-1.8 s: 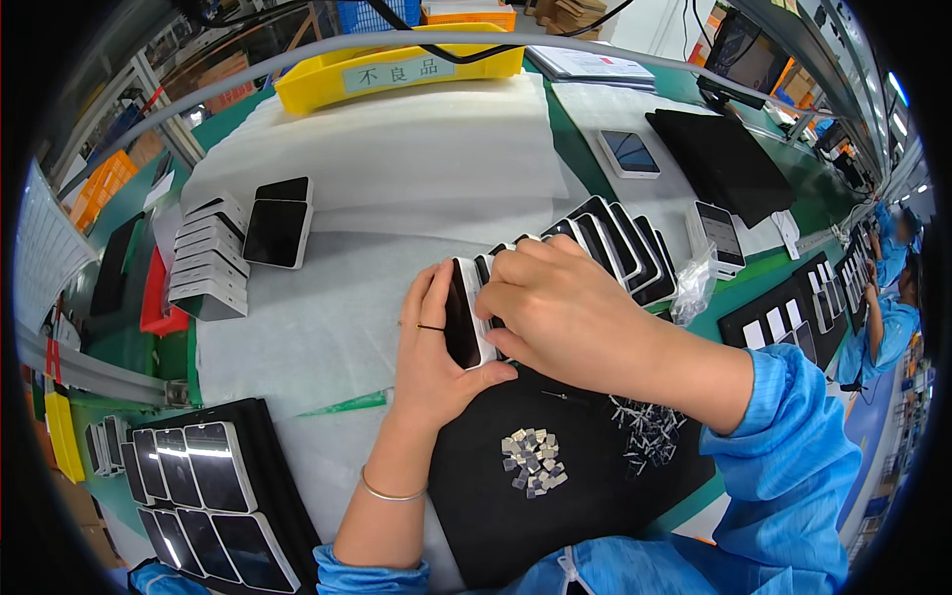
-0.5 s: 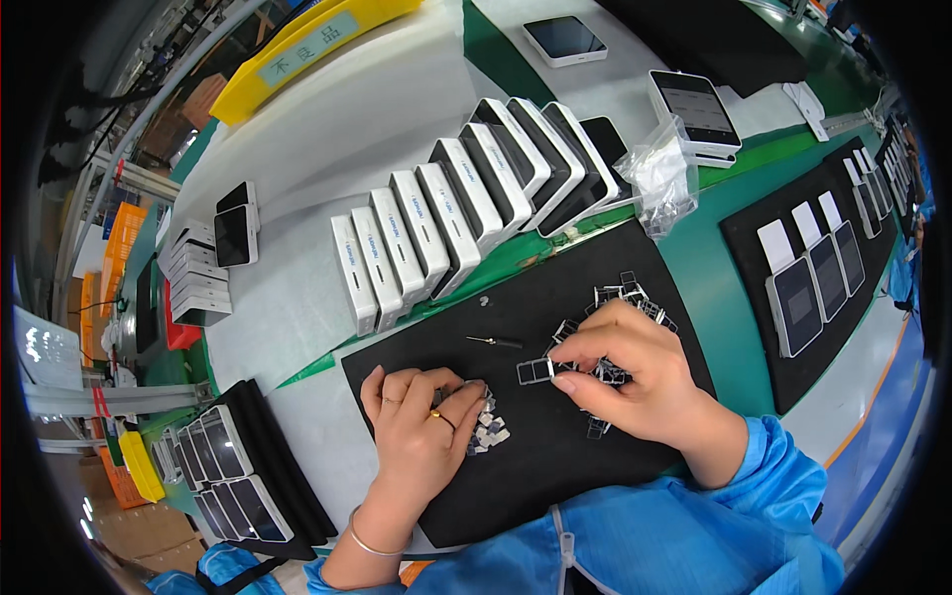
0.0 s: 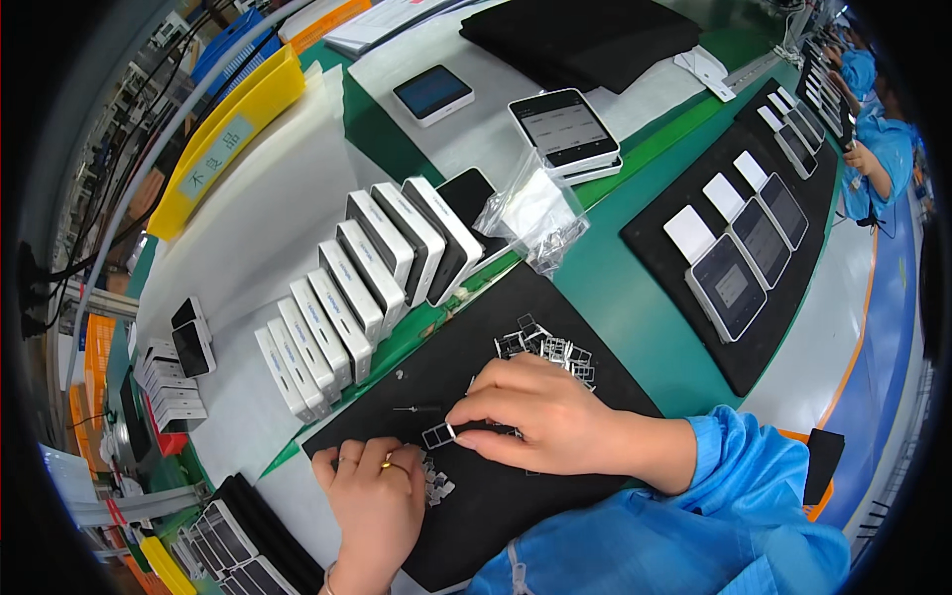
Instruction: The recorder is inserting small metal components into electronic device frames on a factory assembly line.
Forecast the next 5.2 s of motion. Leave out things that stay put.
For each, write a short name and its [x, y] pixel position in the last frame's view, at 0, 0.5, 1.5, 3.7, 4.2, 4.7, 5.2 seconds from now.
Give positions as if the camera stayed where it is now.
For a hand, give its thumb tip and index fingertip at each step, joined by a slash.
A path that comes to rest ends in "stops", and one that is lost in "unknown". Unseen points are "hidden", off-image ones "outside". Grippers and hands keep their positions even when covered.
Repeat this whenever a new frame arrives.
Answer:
SIM card tray with white edge: [437, 436] [442, 439] [415, 485] [451, 470] [452, 473] [454, 477] [454, 455]
small grey SIM card: hidden hidden hidden [413, 431] [447, 475] [451, 478] [448, 459]
left hand: [413, 463]/[411, 461] [404, 468]/[398, 468] [351, 482]/[351, 471] [413, 437]/[407, 431] [442, 480]/[433, 467] [448, 482]/[439, 468] [372, 452]/[359, 432]
right hand: [468, 443]/[461, 419] [470, 446]/[460, 423] [443, 485]/[433, 463] [484, 469]/[470, 453] [482, 474]/[466, 458] [476, 478]/[463, 464] [489, 456]/[474, 434]

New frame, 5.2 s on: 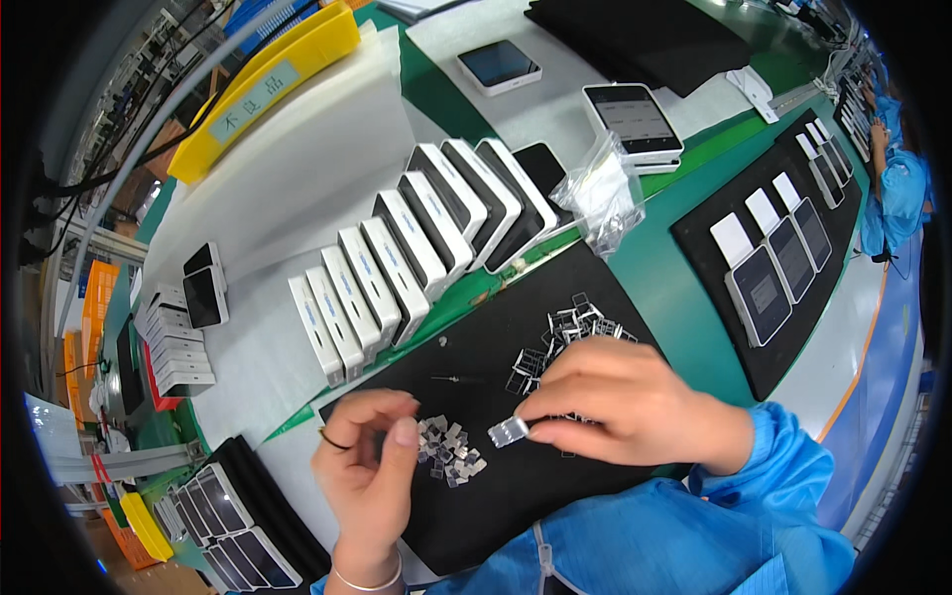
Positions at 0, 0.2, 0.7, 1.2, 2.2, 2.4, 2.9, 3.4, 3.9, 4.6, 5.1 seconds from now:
SIM card tray with white edge: [507, 431] [518, 320] [440, 243] [415, 275] [410, 280] [410, 279] hidden hidden hidden hidden hidden
black-handled ejector pin: [457, 379] [457, 379] [457, 379] [457, 379] [457, 379] [457, 379] [457, 379] [457, 379] [463, 387] [451, 317] [440, 244]
small grey SIM card: [500, 434] [508, 323] hidden hidden hidden hidden hidden hidden hidden hidden hidden
left hand: [410, 425]/[397, 402] [418, 347]/[379, 295] [442, 301]/[372, 217] [428, 337]/[352, 231] [436, 331]/[359, 232] [436, 332]/[358, 228] unknown
right hand: [541, 434]/[533, 409] [561, 330]/[555, 297] [471, 242]/[468, 225] [447, 271]/[436, 255] [450, 279]/[437, 259] [453, 277]/[440, 258] [449, 287]/[439, 269] [452, 333]/[417, 301] [491, 385]/[481, 370] [455, 240]/[443, 220] [461, 253]/[458, 245]

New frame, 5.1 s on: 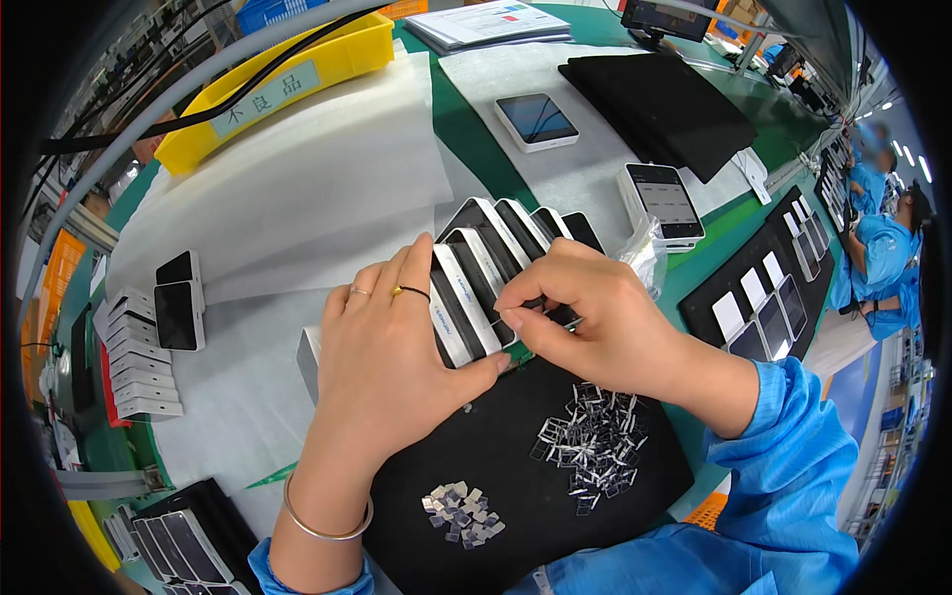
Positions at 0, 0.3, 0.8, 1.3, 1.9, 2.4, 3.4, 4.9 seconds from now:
black-handled ejector pin: [503, 311] [498, 316] hidden hidden hidden hidden [520, 533] [524, 533]
left hand: [482, 361]/[416, 240] [488, 360]/[419, 240] [499, 357]/[424, 240] [499, 358]/[426, 243] [496, 356]/[426, 243] [495, 362]/[424, 246] [474, 493]/[473, 489] [447, 487]/[442, 476]
right hand: [518, 320]/[517, 312] [515, 323]/[517, 313] [516, 318]/[508, 306] [520, 302]/[516, 284] [519, 319]/[511, 295] [540, 361]/[510, 317] [534, 533]/[528, 517] [549, 521]/[545, 493]

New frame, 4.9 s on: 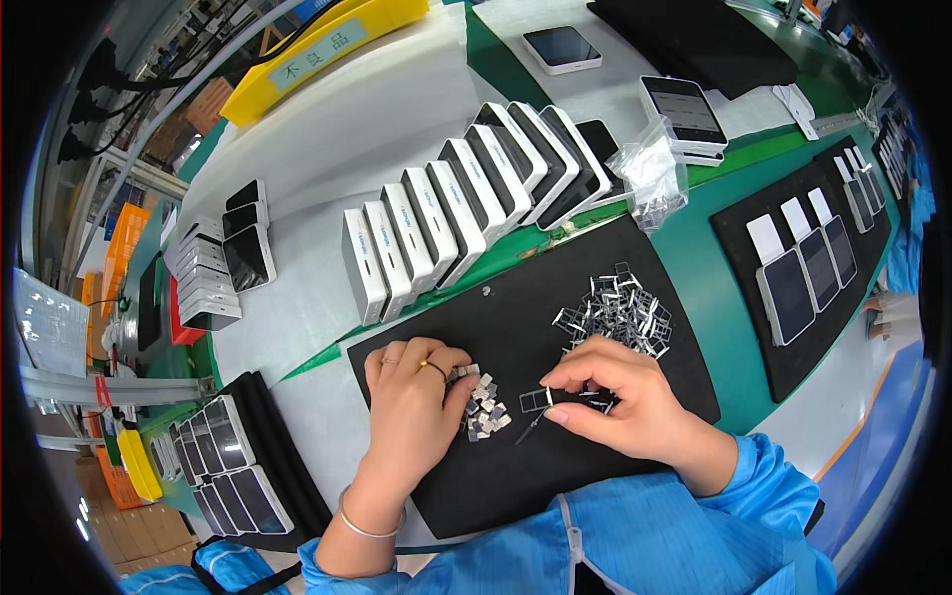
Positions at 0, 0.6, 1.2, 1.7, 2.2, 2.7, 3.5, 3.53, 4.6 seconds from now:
SIM card tray with white edge: [535, 400] [535, 405] [531, 449] [528, 446] [540, 406] [539, 404] [546, 398] [545, 397] [559, 422]
small grey SIM card: hidden [497, 400] [529, 446] [529, 445] [545, 405] [545, 402] [552, 396] [551, 395] [565, 419]
left hand: [464, 377]/[460, 364] [487, 397]/[488, 386] [521, 450]/[529, 412] [510, 456]/[512, 405] [475, 391]/[476, 382] [480, 396]/[475, 408] [472, 391]/[470, 397] [468, 385]/[467, 387] [422, 311]/[417, 301]
right hand: [551, 417]/[550, 384] [553, 422]/[551, 387] [544, 460]/[531, 429] [545, 458]/[530, 428] [557, 421]/[551, 387] [555, 419]/[549, 385] [560, 414]/[559, 380] [560, 415]/[559, 380] [576, 438]/[573, 406]

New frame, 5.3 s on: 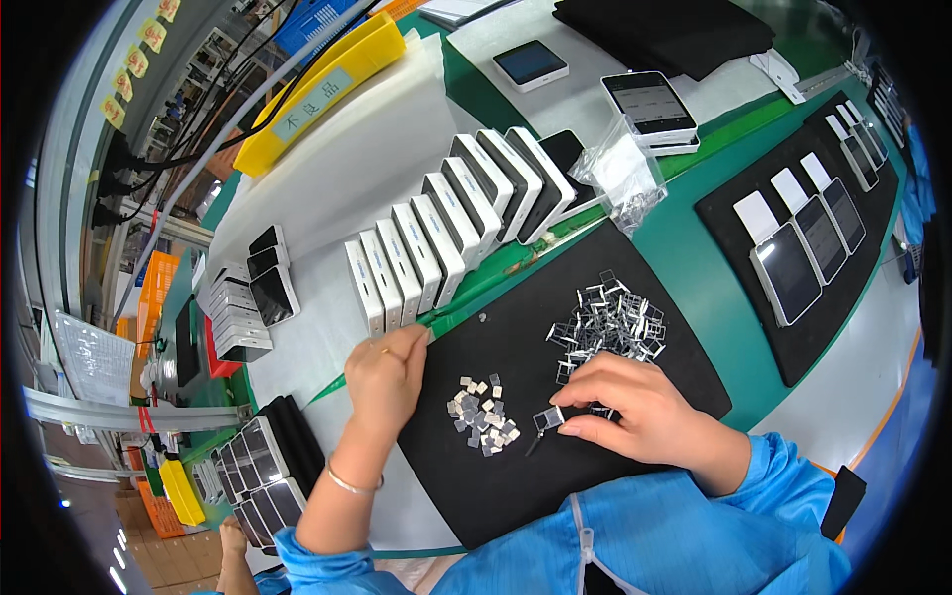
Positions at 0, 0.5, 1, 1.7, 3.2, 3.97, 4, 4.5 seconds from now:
SIM card tray with white edge: [547, 418] [520, 436] [502, 453] [507, 473] [436, 239] [427, 245] stops
small grey SIM card: [553, 416] [526, 434] [508, 450] [511, 471] hidden hidden hidden hidden
small grey SIM card: hidden [453, 402] [494, 447] [504, 479] hidden hidden hidden hidden
left hand: [424, 338]/[420, 338] [442, 408]/[439, 395] [482, 453]/[489, 432] [496, 483]/[506, 438] [431, 311]/[378, 273] unknown
right hand: [566, 432]/[559, 403] [540, 451]/[530, 414] [523, 466]/[509, 432] [527, 481]/[506, 458] [450, 244]/[450, 223] [443, 249]/[441, 232] [443, 249]/[440, 232] [440, 258]/[437, 240]

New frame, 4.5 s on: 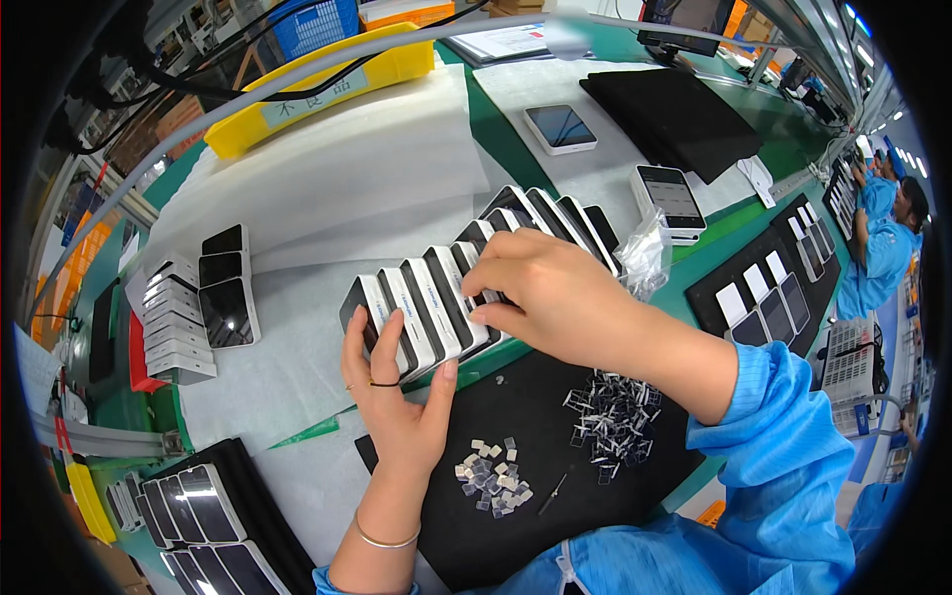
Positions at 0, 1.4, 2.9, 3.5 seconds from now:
left hand: [442, 365]/[395, 316] outside [530, 569]/[541, 545] outside/[717, 574]
right hand: [484, 315]/[483, 295] [632, 581]/[620, 579] [611, 537]/[605, 509] [753, 529]/[755, 508]

